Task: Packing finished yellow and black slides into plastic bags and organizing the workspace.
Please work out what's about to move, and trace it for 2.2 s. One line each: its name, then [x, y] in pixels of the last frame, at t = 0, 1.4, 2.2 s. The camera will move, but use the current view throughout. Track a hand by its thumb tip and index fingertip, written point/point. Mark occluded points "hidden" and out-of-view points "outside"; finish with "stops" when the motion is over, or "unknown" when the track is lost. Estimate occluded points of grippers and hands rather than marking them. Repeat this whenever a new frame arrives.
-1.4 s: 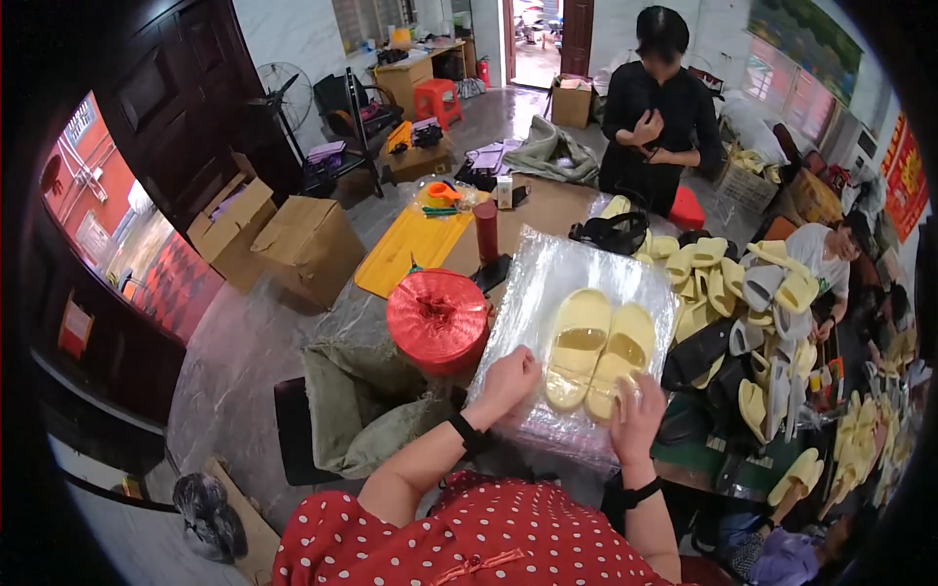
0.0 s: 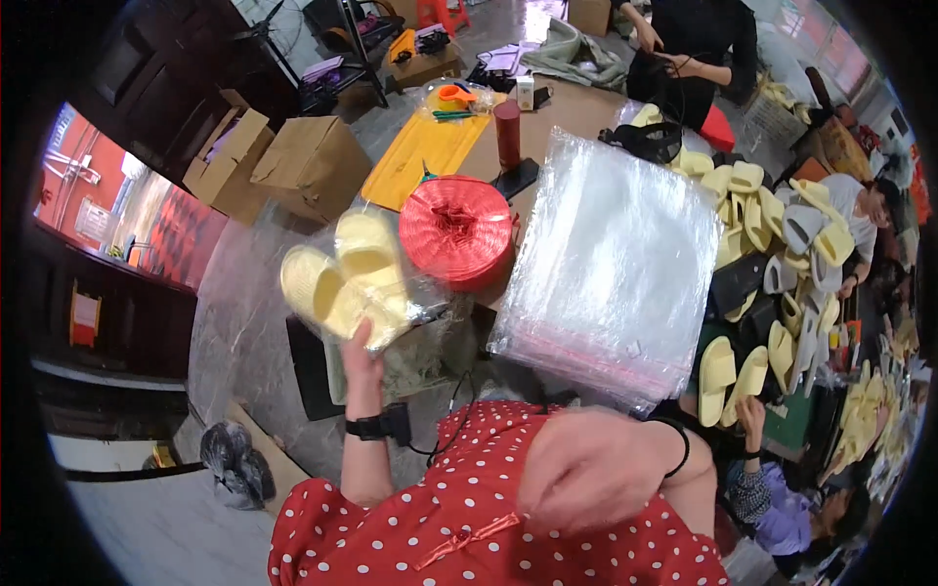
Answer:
loose pair of yellow slides: [731, 382] [721, 374] [657, 267]
left hand: [372, 321]/[368, 306] [595, 337]/[603, 291] [596, 339]/[607, 290]
right hand: [567, 518]/[536, 504] [720, 384]/[739, 382] [673, 284]/[690, 278]

